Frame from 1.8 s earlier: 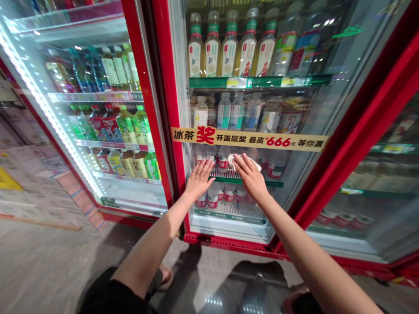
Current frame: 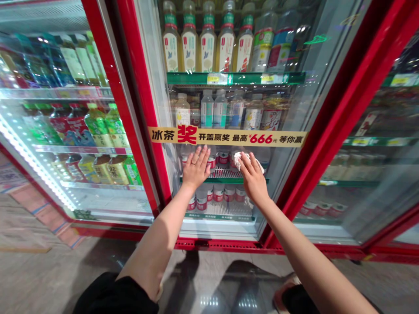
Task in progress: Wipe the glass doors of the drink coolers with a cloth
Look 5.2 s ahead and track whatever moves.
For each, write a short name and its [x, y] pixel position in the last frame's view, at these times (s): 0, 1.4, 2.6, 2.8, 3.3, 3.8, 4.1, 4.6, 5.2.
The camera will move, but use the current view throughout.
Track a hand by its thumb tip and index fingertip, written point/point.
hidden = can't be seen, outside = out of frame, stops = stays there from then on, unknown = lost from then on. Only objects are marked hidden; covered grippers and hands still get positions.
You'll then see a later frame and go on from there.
white cloth: [246, 162] [257, 161] [272, 159] [282, 159] [289, 156] [286, 161] [286, 163] [285, 167] [283, 167]
left hand: [207, 166]/[208, 151] [207, 166]/[208, 152] [238, 173]/[250, 159] [241, 173]/[250, 159] [244, 175]/[249, 160] stops
right hand: [247, 172]/[237, 157] [252, 173]/[252, 157] [266, 170]/[261, 159] [272, 173]/[269, 158] [277, 171]/[281, 155] [272, 174]/[276, 160] [275, 177]/[277, 163] [272, 180]/[275, 166] [270, 180]/[272, 166]

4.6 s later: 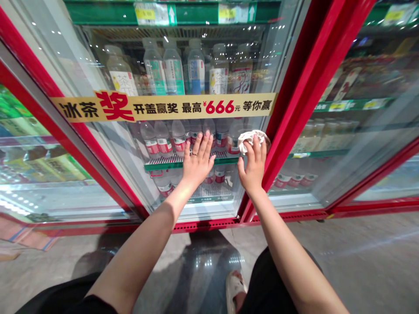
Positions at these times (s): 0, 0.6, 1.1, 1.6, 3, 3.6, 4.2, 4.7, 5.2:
white cloth: [253, 141] [252, 142] [249, 134] [242, 131] [211, 138] [213, 138] [208, 135] [195, 136] [188, 137]
left hand: [211, 157]/[210, 136] [212, 159]/[212, 136] [212, 158]/[211, 137] [213, 158]/[211, 138] [183, 172]/[187, 154] [184, 173]/[187, 154] [178, 171]/[180, 153] [164, 169]/[161, 151] [168, 170]/[164, 152]
right hand: [240, 158]/[242, 141] [238, 158]/[240, 142] [236, 152]/[236, 136] [230, 151]/[228, 133] [204, 157]/[198, 143] [208, 156]/[200, 140] [200, 157]/[192, 140] [190, 158]/[180, 142] [183, 159]/[173, 141]

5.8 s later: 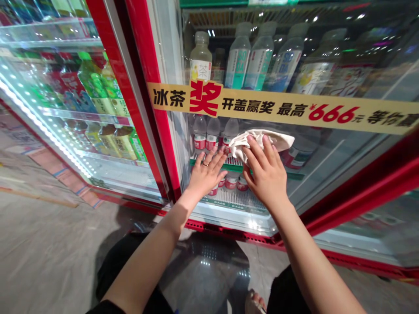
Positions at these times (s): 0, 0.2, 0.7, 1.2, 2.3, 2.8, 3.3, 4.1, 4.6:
white cloth: [259, 142] [259, 142] [252, 145] [252, 144] [227, 136] [208, 134] [192, 126] [170, 131] [176, 137]
left hand: [224, 172]/[227, 154] [223, 172]/[226, 154] [221, 173]/[224, 157] [219, 174]/[222, 159] [192, 180]/[197, 161] [181, 175]/[182, 155] [181, 174]/[183, 156] [181, 178]/[185, 162] [177, 182]/[180, 171]
right hand: [245, 165]/[240, 144] [245, 165]/[241, 143] [242, 165]/[236, 149] [245, 164]/[233, 148] [223, 157]/[207, 139] [207, 154]/[189, 138] [194, 147]/[175, 129] [173, 148]/[158, 138] [179, 155]/[163, 144]

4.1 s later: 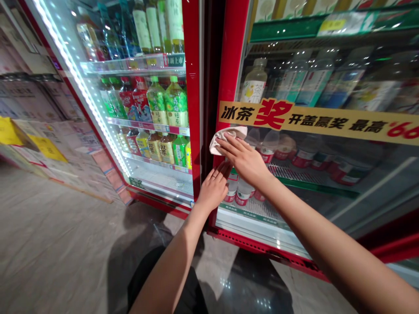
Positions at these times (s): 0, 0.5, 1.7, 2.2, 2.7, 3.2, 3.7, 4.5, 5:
white cloth: [227, 140] [230, 145] [245, 158] [252, 161] [261, 162] [268, 160] [273, 162] [295, 153] [310, 155]
left hand: [225, 184]/[229, 169] [221, 187]/[223, 177] [230, 189]/[233, 176] [232, 188]/[237, 175] [233, 189]/[240, 176] [236, 190]/[246, 174] [239, 187]/[248, 172] [243, 189]/[256, 172] [244, 189]/[258, 173]
right hand: [228, 155]/[214, 145] [231, 162]/[217, 151] [248, 174]/[232, 164] [254, 177]/[239, 165] [261, 179]/[246, 165] [267, 178]/[251, 163] [276, 181]/[257, 166] [287, 172]/[275, 154] [296, 174]/[286, 155]

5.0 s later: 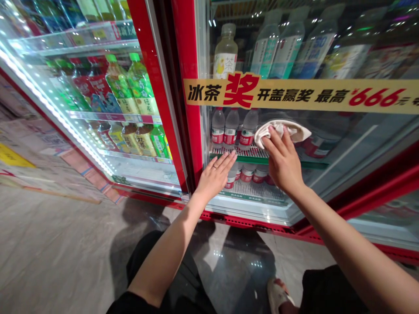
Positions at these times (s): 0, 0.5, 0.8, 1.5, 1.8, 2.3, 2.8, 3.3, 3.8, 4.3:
white cloth: [281, 133] [274, 136] [270, 141] [301, 142] [313, 143] [310, 143] [321, 144] [323, 152] [331, 153] [340, 153]
left hand: [224, 174]/[236, 156] [225, 174]/[236, 157] [227, 176]/[238, 159] [240, 187]/[253, 175] [257, 175]/[272, 160] [270, 162]/[291, 143] [273, 162]/[288, 141] stops
right hand: [270, 153]/[259, 134] [268, 157]/[254, 140] [271, 160]/[251, 145] [295, 161]/[282, 145] [300, 160]/[291, 145] [299, 160]/[288, 147] [311, 161]/[302, 148] [313, 167]/[305, 156] [322, 168]/[314, 156] [327, 168]/[316, 155]

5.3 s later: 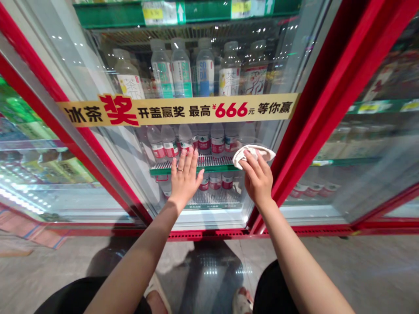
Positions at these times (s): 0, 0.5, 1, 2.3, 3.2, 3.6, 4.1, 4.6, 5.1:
white cloth: [253, 155] [254, 153] [270, 148] [275, 148] [259, 154] [244, 164] [246, 162] [236, 157] [230, 161]
left hand: [201, 170]/[195, 153] [202, 170]/[195, 151] [249, 168]/[272, 154] [268, 160]/[282, 152] [256, 166]/[271, 155] [242, 174]/[258, 165] [243, 172]/[259, 162] [233, 169]/[248, 157] [227, 172]/[243, 160]
right hand: [247, 168]/[236, 158] [251, 166]/[242, 157] [264, 156]/[272, 150] [297, 173]/[293, 156] [291, 175]/[292, 154] [278, 176]/[282, 152] [276, 175]/[283, 153] [267, 176]/[272, 154] [259, 176]/[263, 155]

